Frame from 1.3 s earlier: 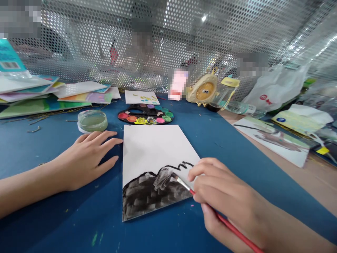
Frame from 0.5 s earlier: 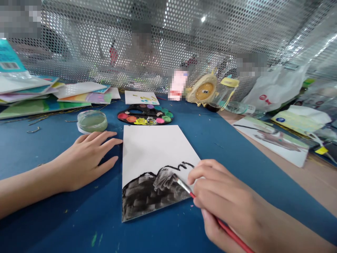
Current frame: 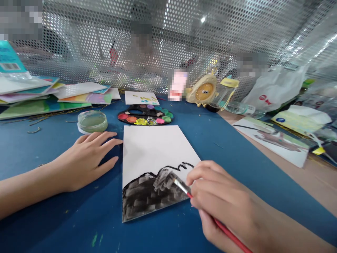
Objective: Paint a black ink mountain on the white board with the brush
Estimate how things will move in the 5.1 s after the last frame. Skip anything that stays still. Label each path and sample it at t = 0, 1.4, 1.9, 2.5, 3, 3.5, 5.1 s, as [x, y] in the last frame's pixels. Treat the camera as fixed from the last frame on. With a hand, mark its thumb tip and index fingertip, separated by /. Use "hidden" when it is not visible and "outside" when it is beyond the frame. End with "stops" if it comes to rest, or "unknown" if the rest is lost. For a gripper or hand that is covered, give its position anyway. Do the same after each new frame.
red-handled paintbrush: [214, 219] [212, 213] [215, 211] [210, 219] [211, 219] [258, 158] hidden
right hand: [202, 203]/[204, 221] [195, 195]/[187, 205] [198, 196]/[191, 207] [203, 204]/[198, 218] [213, 209]/[207, 227] [218, 147]/[215, 173] unknown

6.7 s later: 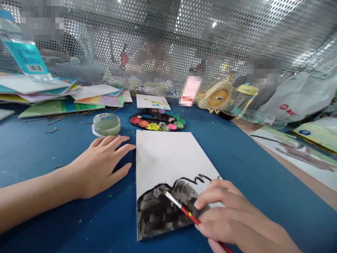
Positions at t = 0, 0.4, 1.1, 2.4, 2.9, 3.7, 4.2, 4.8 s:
red-handled paintbrush: [199, 223] [200, 222] [201, 220] [205, 235] [207, 224] [213, 236] [214, 242] [246, 211]
right hand: [214, 227]/[210, 240] [213, 229]/[208, 238] [214, 230]/[210, 236] [215, 235]/outside [219, 229]/[219, 248] [221, 235]/outside [224, 239]/outside [233, 207]/[219, 203]

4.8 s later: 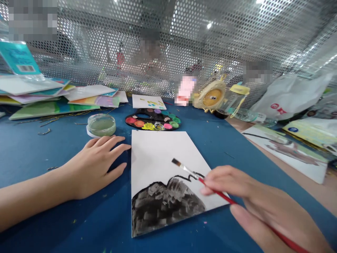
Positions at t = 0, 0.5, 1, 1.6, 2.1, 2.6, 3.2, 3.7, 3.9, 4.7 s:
red-handled paintbrush: [232, 202] [311, 231] [228, 229] [220, 220] stops
right hand: [221, 200]/[207, 196] [216, 186]/[235, 204] [204, 203]/[230, 236] [201, 204]/[221, 231] [201, 201]/[221, 229] [199, 200]/[219, 226] [197, 199]/[219, 225] [198, 200]/[220, 227] [198, 200]/[220, 226] [198, 200]/[215, 225]

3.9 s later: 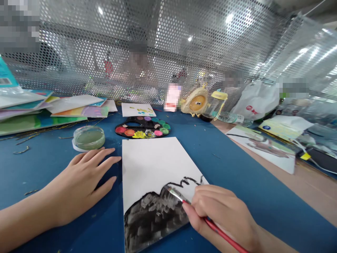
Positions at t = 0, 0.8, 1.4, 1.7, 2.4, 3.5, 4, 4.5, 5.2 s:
red-handled paintbrush: [209, 222] [210, 223] [207, 224] [209, 224] [214, 224] [213, 223] [215, 224] [215, 224] [219, 225]
right hand: [188, 205]/[209, 229] [188, 206]/[205, 229] [187, 205]/[206, 228] [188, 204]/[207, 229] [189, 199]/[210, 225] [190, 198]/[211, 224] [192, 198]/[214, 224] [195, 199]/[214, 228] [198, 196]/[219, 227]

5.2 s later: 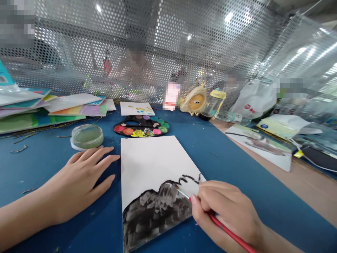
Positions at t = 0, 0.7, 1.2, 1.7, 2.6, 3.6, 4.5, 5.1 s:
red-handled paintbrush: [216, 221] [224, 220] [242, 219] [231, 219] [232, 216] [240, 217] [244, 207] [242, 213]
right hand: [196, 193]/[216, 223] [199, 192]/[221, 221] [211, 186]/[236, 218] [191, 193]/[211, 213] [189, 189]/[209, 209] [195, 184]/[221, 207] [198, 191]/[214, 202] [198, 193]/[215, 207]

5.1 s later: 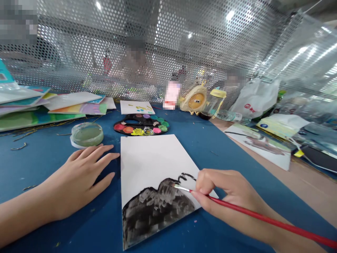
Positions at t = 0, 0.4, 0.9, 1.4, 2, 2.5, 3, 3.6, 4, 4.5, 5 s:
red-handled paintbrush: [240, 209] [245, 210] [244, 207] [244, 204] [247, 203] [249, 204] [250, 205] [247, 206] [250, 206] [252, 213] [252, 196]
right hand: [197, 190]/[214, 204] [202, 190]/[218, 200] [200, 189]/[215, 198] [199, 187]/[213, 198] [202, 187]/[217, 197] [205, 187]/[220, 196] [195, 183]/[214, 193] [206, 184]/[224, 197] [206, 185]/[223, 195] [205, 187]/[225, 199] [209, 184]/[215, 200]

